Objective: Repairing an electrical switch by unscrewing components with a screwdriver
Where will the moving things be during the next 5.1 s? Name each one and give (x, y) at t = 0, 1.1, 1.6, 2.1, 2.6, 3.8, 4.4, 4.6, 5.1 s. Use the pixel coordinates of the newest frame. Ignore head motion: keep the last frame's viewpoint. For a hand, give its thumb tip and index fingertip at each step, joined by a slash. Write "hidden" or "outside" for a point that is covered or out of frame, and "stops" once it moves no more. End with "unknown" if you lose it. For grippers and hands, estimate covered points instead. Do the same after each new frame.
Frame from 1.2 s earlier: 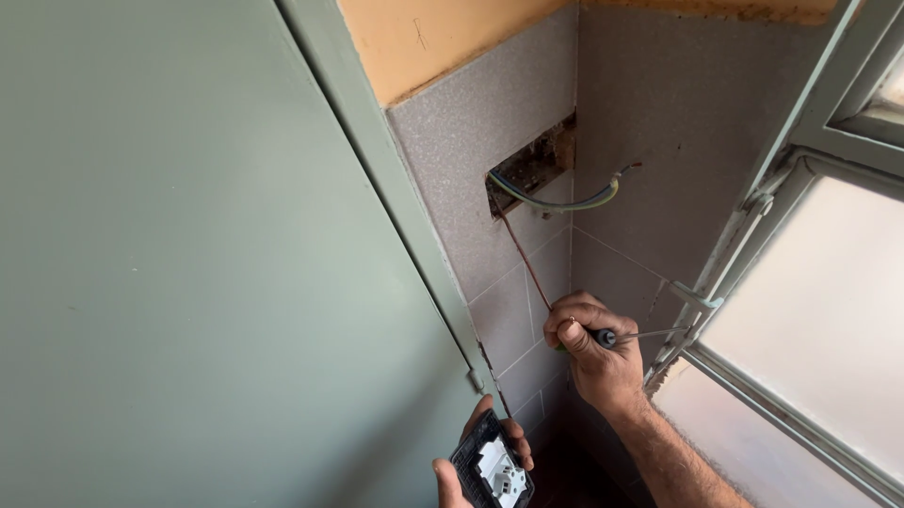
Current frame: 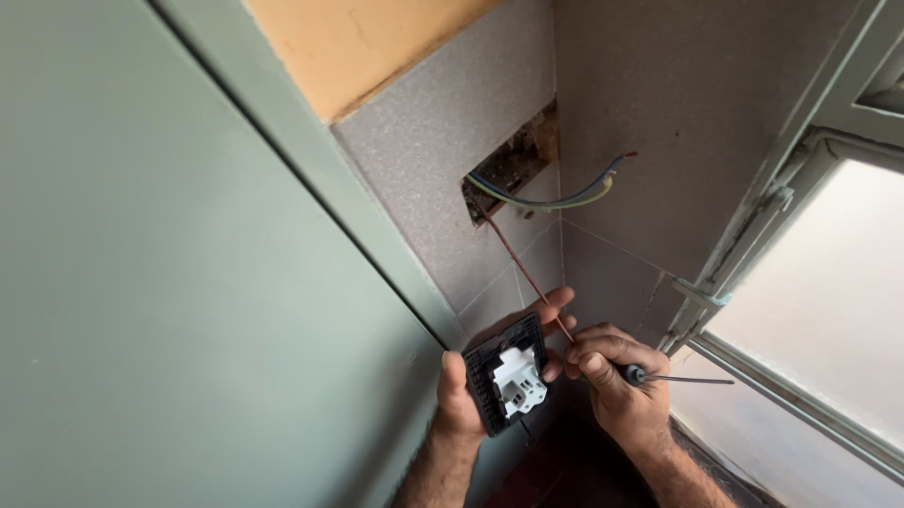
black switch plate with white terminal block: (508, 375) (496, 378) (494, 377) (497, 382) (492, 395) (482, 385) (507, 476) (515, 500) (487, 419)
green and black screwdriver: (638, 375) (607, 421) (594, 414) (597, 417) (596, 428) (615, 383) (586, 325) (579, 318) (586, 326)
brown wire: (528, 279) (522, 291) (518, 289) (520, 289) (517, 299) (507, 284) (517, 290) (517, 290) (521, 277)
left hand: (445, 361)/(550, 306) (436, 360)/(543, 319) (437, 352)/(538, 316) (439, 365)/(540, 321) (438, 381)/(537, 331) (413, 363)/(526, 321) (453, 437)/(537, 428) (456, 451)/(545, 449) (434, 434)/(523, 379)
right hand: (586, 360)/(574, 366) (582, 392)/(580, 416) (573, 371)/(570, 363) (581, 379)/(575, 406) (571, 384)/(567, 373) (567, 373)/(556, 365) (533, 347)/(532, 343) (535, 352)/(515, 317) (532, 347)/(527, 338)

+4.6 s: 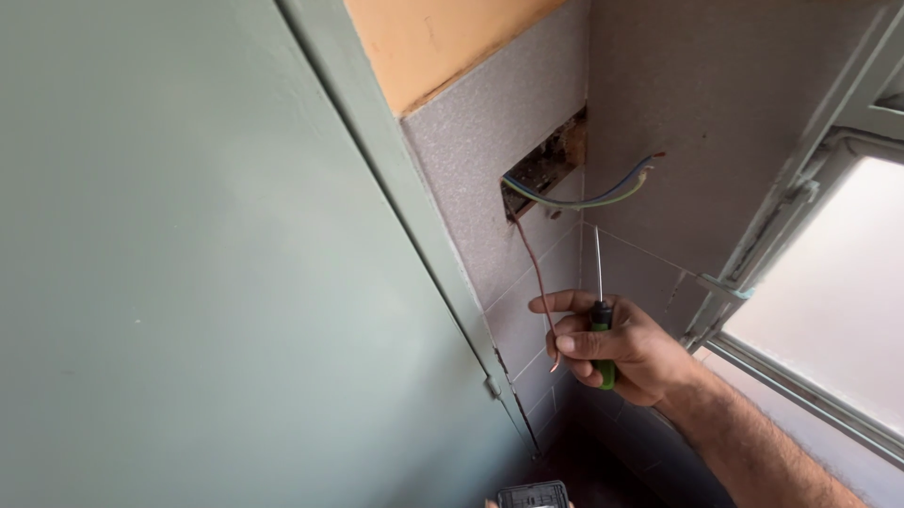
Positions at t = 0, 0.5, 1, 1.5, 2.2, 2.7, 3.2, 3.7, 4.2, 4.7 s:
black switch plate with white terminal block: (534, 497) (512, 410) (527, 370) (549, 378) (585, 371) (598, 353) (589, 351) stops
green and black screwdriver: (602, 313) (610, 320) (634, 289) (620, 289) (650, 287) (652, 269) (665, 273) (656, 281) (654, 278) (643, 282)
brown wire: (541, 286) (546, 272) (572, 262) (572, 254) (602, 256) (601, 240) (602, 239) (591, 245) (592, 243) (583, 235)
left hand: (475, 448)/(563, 447) (462, 422)/(546, 374) (539, 424)/(519, 318) (579, 431)/(530, 335) (635, 380)/(560, 350) (662, 370)/(572, 334) (655, 366)/(563, 334) (656, 373)/(552, 330) (655, 373)/(551, 330) (654, 377)/(554, 323)
right hand: (559, 345)/(537, 313) (557, 340)/(552, 331) (580, 331)/(581, 329) (574, 327)/(600, 342) (613, 318)/(648, 330) (613, 302)/(641, 321) (624, 302)/(652, 324) (620, 309)/(640, 329) (622, 308)/(641, 327) (609, 306)/(633, 327)

